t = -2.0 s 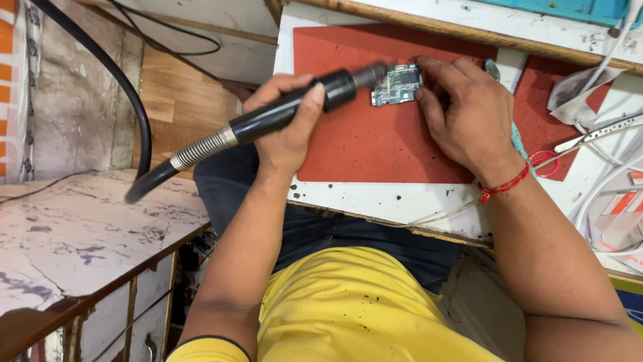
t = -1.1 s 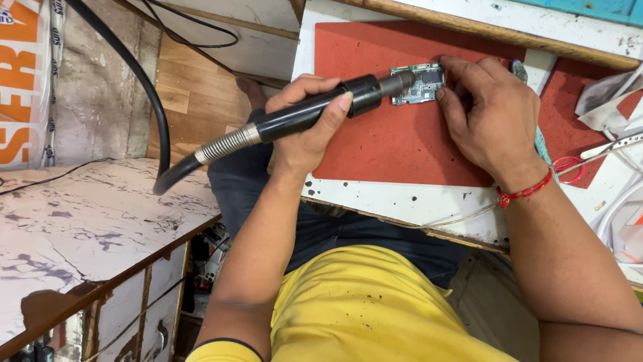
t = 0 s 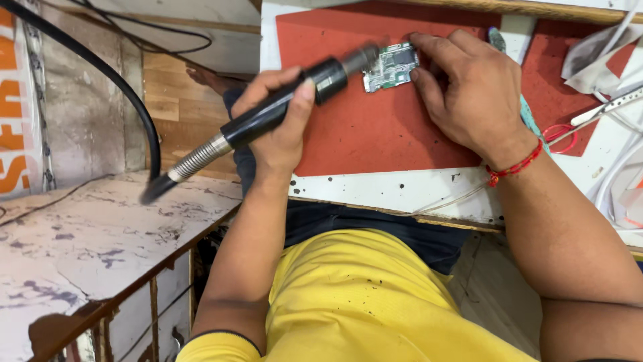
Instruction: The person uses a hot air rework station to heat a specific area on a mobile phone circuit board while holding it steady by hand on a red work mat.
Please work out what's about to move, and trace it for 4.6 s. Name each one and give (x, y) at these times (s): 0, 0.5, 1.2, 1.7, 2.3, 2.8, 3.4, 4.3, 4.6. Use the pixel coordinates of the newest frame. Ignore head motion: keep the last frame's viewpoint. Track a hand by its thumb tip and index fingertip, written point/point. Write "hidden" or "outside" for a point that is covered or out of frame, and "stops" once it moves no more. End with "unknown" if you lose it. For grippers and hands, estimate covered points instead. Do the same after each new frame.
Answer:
black hot air gun handpiece: (271, 112) (268, 110) (280, 117) (272, 108) (276, 110) (275, 107) (278, 105) (277, 107) (286, 113)
left hand: (313, 94)/(303, 81) (309, 89)/(304, 75) (323, 101)/(315, 82) (315, 89)/(308, 76) (322, 94)/(314, 81) (318, 88)/(310, 75) (322, 90)/(315, 77) stops

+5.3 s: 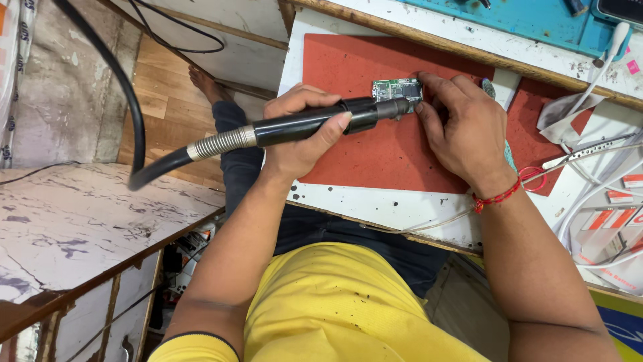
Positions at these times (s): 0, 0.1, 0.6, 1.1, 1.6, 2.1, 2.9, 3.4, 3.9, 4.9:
black hot air gun handpiece: (302, 126) (291, 116) (287, 114) (288, 112) (294, 118) (293, 120) (296, 124) (298, 126) (290, 119) (288, 120)
left hand: (342, 112)/(335, 99) (339, 107)/(331, 95) (332, 101)/(326, 89) (333, 99)/(327, 88) (337, 105)/(328, 94) (336, 108)/(330, 99) (337, 109)/(329, 99) (338, 111)/(330, 97) (333, 107)/(327, 96) (332, 106)/(325, 96)

